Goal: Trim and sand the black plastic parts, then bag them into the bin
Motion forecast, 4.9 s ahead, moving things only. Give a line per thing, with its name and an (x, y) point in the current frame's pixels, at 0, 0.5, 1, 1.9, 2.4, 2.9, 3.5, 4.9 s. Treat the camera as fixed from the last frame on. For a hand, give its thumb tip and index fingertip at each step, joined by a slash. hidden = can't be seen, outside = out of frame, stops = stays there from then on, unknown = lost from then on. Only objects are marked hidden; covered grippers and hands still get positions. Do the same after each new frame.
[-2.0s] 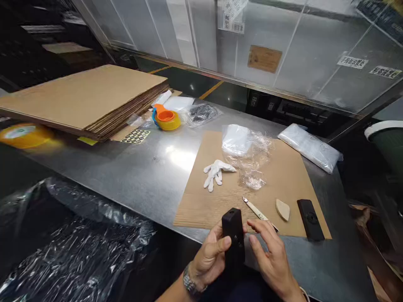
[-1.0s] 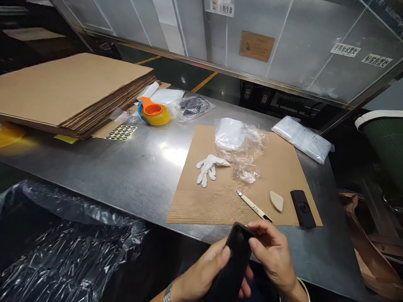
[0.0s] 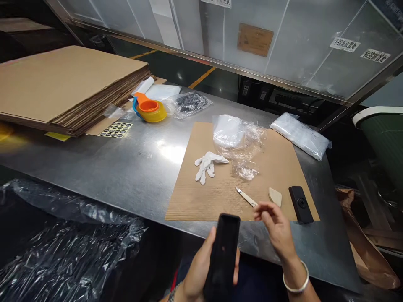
black plastic housing: (223, 257) (212, 225) (211, 225) (201, 225) (192, 224) (189, 226) (188, 226) (171, 234)
cream utility knife: (249, 200) (249, 200) (246, 198) (247, 202) (217, 269) (211, 271) (212, 271) (210, 269)
left hand: (218, 224)/(241, 258) (203, 206)/(223, 205) (201, 208)/(220, 205) (188, 209)/(210, 207) (176, 212)/(201, 211) (174, 214)/(199, 213) (171, 217)/(199, 214) (144, 240)/(168, 210)
right hand: (264, 212)/(259, 207) (271, 205)/(268, 197) (247, 202)/(250, 200) (249, 206)/(248, 206) (219, 270)/(224, 295) (213, 273)/(213, 297) (212, 272)/(214, 298) (221, 278)/(216, 264)

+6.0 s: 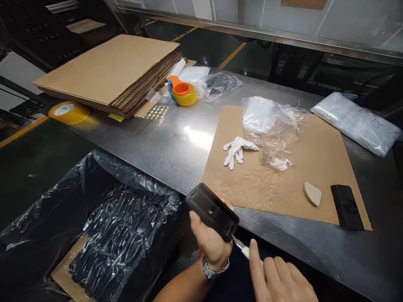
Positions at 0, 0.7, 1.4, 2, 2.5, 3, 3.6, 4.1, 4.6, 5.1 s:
black plastic housing: (212, 211) (223, 212) (226, 214) (231, 214) (232, 215) (232, 215) (233, 209) (248, 223) (253, 239) (255, 242)
cream utility knife: hidden (257, 251) (260, 252) (265, 252) (263, 251) (262, 251) (289, 248) (294, 191) stops
left hand: (193, 209)/(210, 191) (212, 195)/(231, 201) (213, 197)/(235, 204) (221, 195)/(242, 196) (223, 194)/(243, 198) (224, 195)/(244, 207) (224, 191)/(244, 191) (245, 202)/(258, 214) (247, 210)/(267, 229) (248, 213)/(269, 241)

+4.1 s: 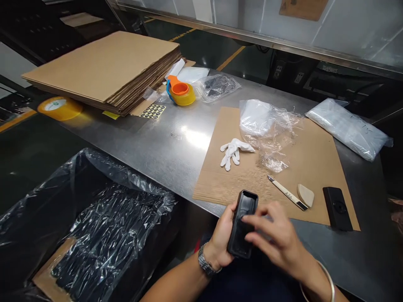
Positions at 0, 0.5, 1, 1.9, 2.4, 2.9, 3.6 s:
black plastic housing: (242, 224) (247, 239) (248, 241) (244, 230) (243, 223) (252, 214) (255, 215)
left hand: (239, 203)/(252, 215) (242, 211)/(260, 230) (243, 213)/(262, 241) (238, 209)/(254, 224) (237, 200)/(261, 217) (244, 202)/(253, 197) (248, 229)/(257, 202)
right hand: (252, 228)/(247, 213) (246, 224)/(241, 217) (260, 208)/(253, 205) (253, 234)/(253, 211) (265, 191)/(259, 200) (255, 188)/(253, 181) (261, 189)/(258, 185)

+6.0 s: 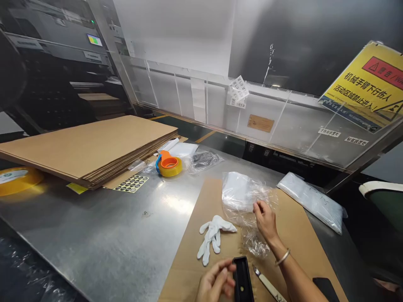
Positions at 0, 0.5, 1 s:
small clear plastic bag: (253, 213) (233, 296) outside
right hand: (253, 205)/(252, 208) (261, 277)/(257, 260) outside

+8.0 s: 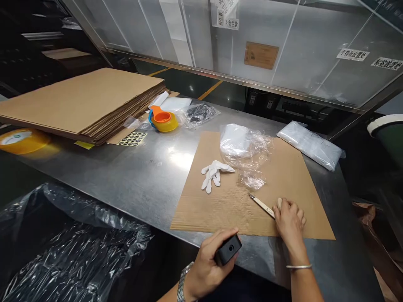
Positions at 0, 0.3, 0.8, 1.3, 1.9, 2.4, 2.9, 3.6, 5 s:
black plastic housing: (228, 250) (232, 255) (226, 250) (225, 263) (220, 257) (215, 245) (214, 246) (223, 257) (218, 285)
beige sanding block: (283, 206) (271, 222) (244, 251) (230, 235) (224, 237) (209, 275) (211, 286) (260, 222) (260, 222)
left hand: (236, 254)/(242, 232) (241, 259)/(249, 239) (223, 244)/(234, 240) (223, 228)/(232, 228) (211, 229)/(234, 227) (211, 224)/(230, 231) (210, 222)/(224, 228) (218, 262)/(237, 264) (213, 257)/(243, 279)
right hand: (277, 204)/(279, 199) (268, 231)/(267, 211) (245, 258)/(242, 232) (235, 253)/(229, 234) (228, 246)/(218, 229) (214, 291)/(201, 270) (222, 293)/(209, 288) (242, 257)/(237, 232) (242, 252)/(239, 248)

